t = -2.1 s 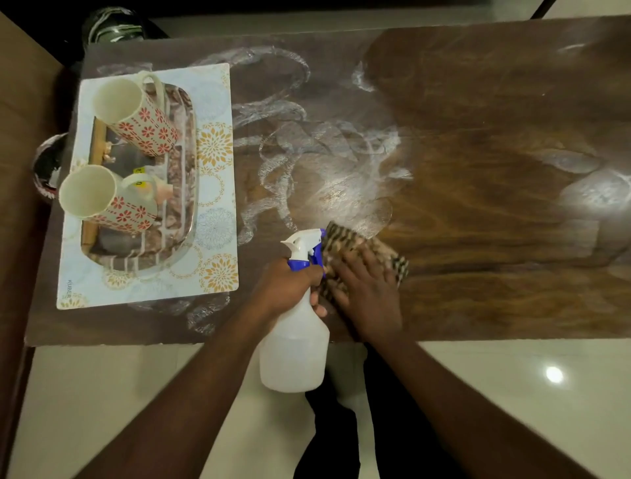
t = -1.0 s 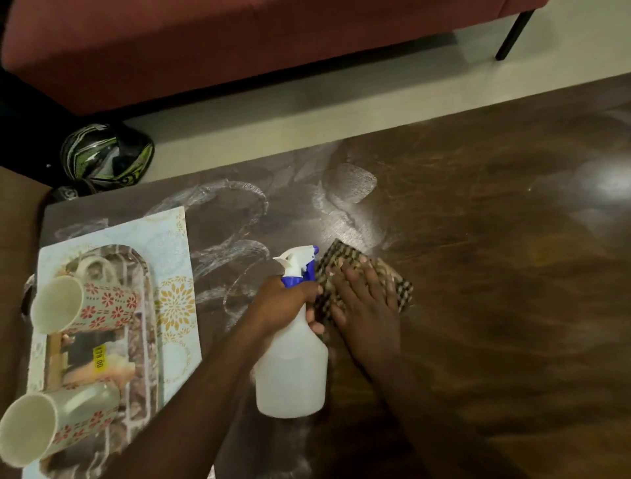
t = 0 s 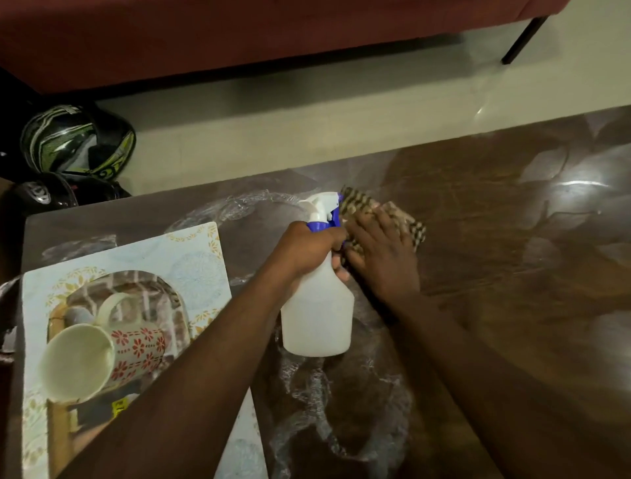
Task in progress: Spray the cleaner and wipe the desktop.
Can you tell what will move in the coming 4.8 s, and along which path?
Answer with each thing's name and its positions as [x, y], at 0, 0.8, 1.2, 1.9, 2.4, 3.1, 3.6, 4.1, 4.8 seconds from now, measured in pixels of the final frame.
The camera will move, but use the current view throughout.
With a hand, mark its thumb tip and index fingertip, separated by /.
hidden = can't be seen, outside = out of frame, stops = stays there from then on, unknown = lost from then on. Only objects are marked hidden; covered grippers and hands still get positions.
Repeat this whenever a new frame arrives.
white spray bottle with blue trigger: [318, 291] [286, 319] [275, 331] [292, 380] [304, 450] outside outside outside [241, 432]
checkered cloth: [381, 225] [340, 190] [345, 223] [384, 359] [386, 384] outside [378, 471] [309, 422] [328, 352]
left hand: [338, 247]/[341, 246] [301, 270]/[308, 270] [291, 279]/[297, 282] [313, 326]/[313, 319] [328, 387]/[330, 376] outside outside outside [250, 363]/[249, 379]
right hand: [350, 244]/[352, 219] [317, 206]/[321, 184] [325, 242]/[331, 220] [357, 376]/[353, 345] [360, 419]/[360, 381] outside outside/[355, 445] [286, 454]/[286, 412] [307, 380]/[306, 345]

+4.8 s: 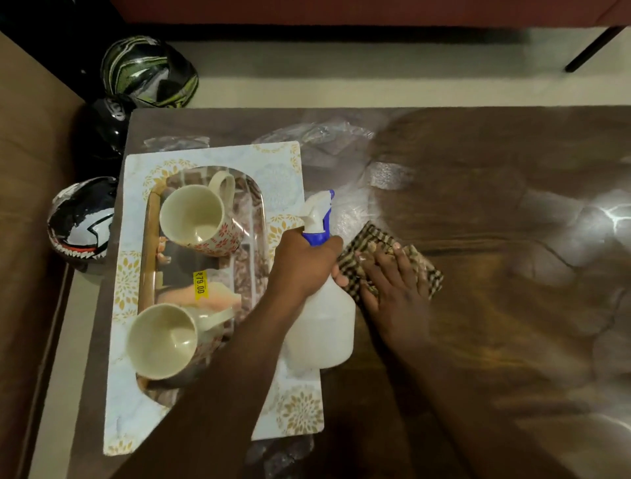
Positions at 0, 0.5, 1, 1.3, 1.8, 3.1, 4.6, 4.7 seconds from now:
white spray bottle with blue trigger: [318, 298] [323, 219] [314, 183] [311, 186] [313, 197] [315, 408] [326, 293] [330, 320]
checkered cloth: [388, 265] [367, 196] [391, 174] [359, 159] [401, 157] [377, 271] [369, 325] [360, 357]
left hand: [333, 247]/[333, 256] [340, 182]/[343, 186] [333, 155]/[337, 159] [329, 158]/[334, 161] [326, 163]/[331, 166] [330, 336]/[329, 339] [347, 233]/[340, 232] [353, 269]/[344, 262]
right hand: [366, 284]/[368, 258] [342, 223]/[338, 200] [375, 186]/[369, 166] [342, 177]/[337, 159] [381, 165]/[374, 147] [350, 286]/[351, 262] [333, 344]/[336, 305] [338, 390]/[336, 351]

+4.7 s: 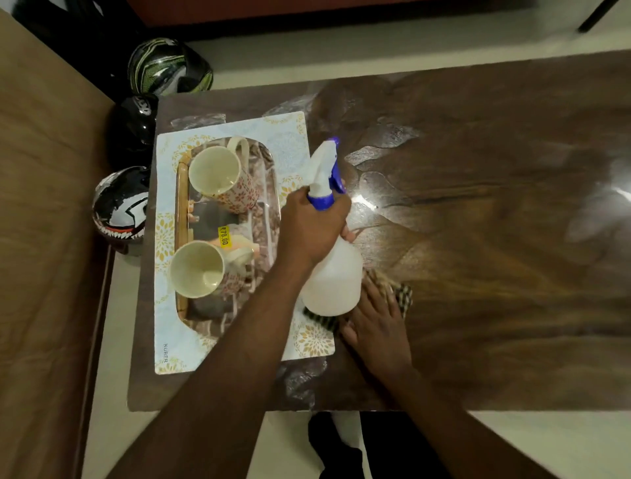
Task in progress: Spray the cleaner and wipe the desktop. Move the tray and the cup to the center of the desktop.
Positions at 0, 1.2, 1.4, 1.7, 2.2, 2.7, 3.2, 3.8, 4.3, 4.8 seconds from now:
white spray bottle with blue trigger: [328, 252] outside outside outside outside stops
checkered cloth: [363, 300] outside outside outside outside hidden hidden hidden hidden outside
pale floral placemat: [240, 235] [240, 235] [240, 235] [240, 235] [240, 235] [240, 235] [240, 235] [241, 244] [359, 234] [526, 221]
shiny steel tray: [229, 235] [229, 235] [229, 235] [229, 235] [229, 235] [229, 235] [229, 235] [233, 242] [353, 229] [516, 212]
cream mug with red flowers: [223, 177] [223, 177] [223, 177] [223, 177] [223, 177] [223, 177] [223, 177] [232, 180] [364, 163] [544, 145]
cream mug with red flowers: [205, 269] [205, 269] [205, 269] [205, 269] [205, 269] [205, 269] [205, 269] [216, 276] [358, 260] [535, 244]
left hand: [346, 208]/[341, 207] outside outside outside outside [369, 253]/[361, 227] [158, 257]/[154, 253] [185, 247]/[176, 238] [304, 227]/[301, 204] [478, 202]/[475, 180]
right hand: [344, 328]/[342, 296] outside outside outside outside [383, 264]/[379, 231] [271, 224]/[277, 199] [281, 225]/[293, 211] [408, 218]/[416, 196] [586, 210]/[595, 186]

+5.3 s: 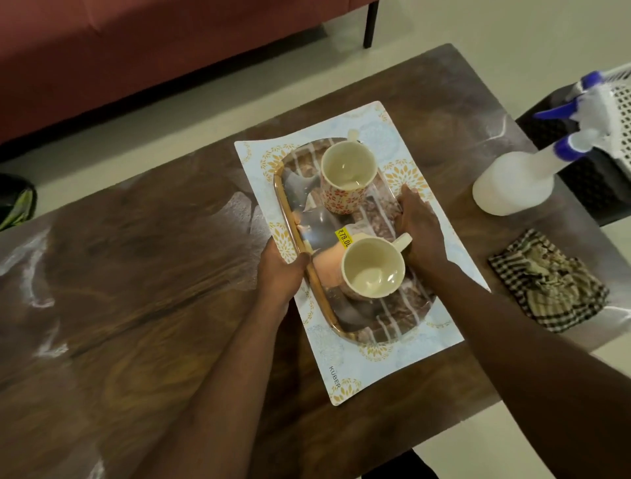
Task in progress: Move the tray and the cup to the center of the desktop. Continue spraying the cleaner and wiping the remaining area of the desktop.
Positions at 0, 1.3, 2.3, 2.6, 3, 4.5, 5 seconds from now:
white spray bottle with blue trigger: [532, 172] [532, 172] [523, 177] [512, 177] [175, 364] outside outside
checkered cloth: [548, 281] [548, 281] [542, 283] [556, 278] [292, 333] outside outside
cream mug with red flowers: [347, 174] [362, 174] [362, 174] [362, 174] [362, 174] hidden hidden
cream mug with red flowers: [372, 269] [383, 264] [383, 264] [383, 264] [383, 264] hidden hidden
left hand: [307, 255]/[297, 237] [534, 231]/[520, 219] [575, 159]/[531, 111] [586, 137]/[527, 92] [155, 334]/[128, 288] outside outside
right hand: [403, 214]/[404, 193] [564, 209]/[574, 189] [510, 282]/[524, 250] [532, 253]/[549, 236] [263, 325]/[280, 296] outside outside

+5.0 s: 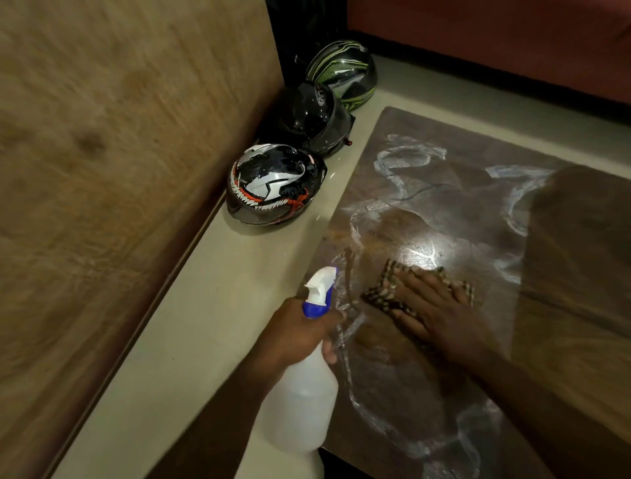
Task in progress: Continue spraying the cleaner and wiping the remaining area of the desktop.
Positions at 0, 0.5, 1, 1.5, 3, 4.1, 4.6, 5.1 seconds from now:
white spray bottle with blue trigger: [304, 375] [285, 382] [278, 408] [279, 437] [438, 472] [439, 293] [468, 238] [430, 211]
checkered cloth: [416, 292] [373, 312] [365, 299] [391, 344] [522, 469] [535, 260] [539, 223] [504, 189]
left hand: [337, 316]/[330, 331] [321, 313]/[320, 321] [302, 344]/[308, 341] [320, 376]/[329, 363] [488, 427]/[488, 433] [479, 257]/[482, 260] [505, 208]/[510, 210] [470, 180]/[472, 185]
right hand: [397, 309]/[392, 282] [358, 312]/[351, 283] [346, 311]/[343, 285] [353, 349]/[358, 321] [466, 465]/[468, 428] [481, 260]/[490, 240] [494, 223]/[500, 207] [483, 192]/[489, 182]

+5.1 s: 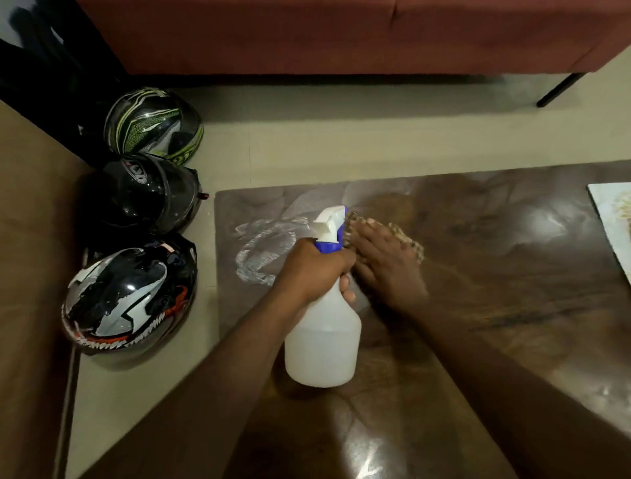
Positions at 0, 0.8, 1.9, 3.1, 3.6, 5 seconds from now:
white spray bottle with blue trigger: [324, 314] [253, 320] [190, 355] [227, 406] [195, 379] hidden
checkered cloth: [381, 247] [327, 224] [252, 252] [357, 241] [261, 325] [529, 456]
left hand: [346, 265]/[350, 268] [277, 269]/[277, 276] [207, 299]/[219, 294] [247, 336]/[259, 307] [215, 318]/[227, 286] unknown
right hand: [363, 249]/[361, 228] [305, 234]/[309, 212] [221, 279]/[221, 256] [330, 243]/[338, 221] [223, 370]/[216, 331] [508, 462]/[496, 427]

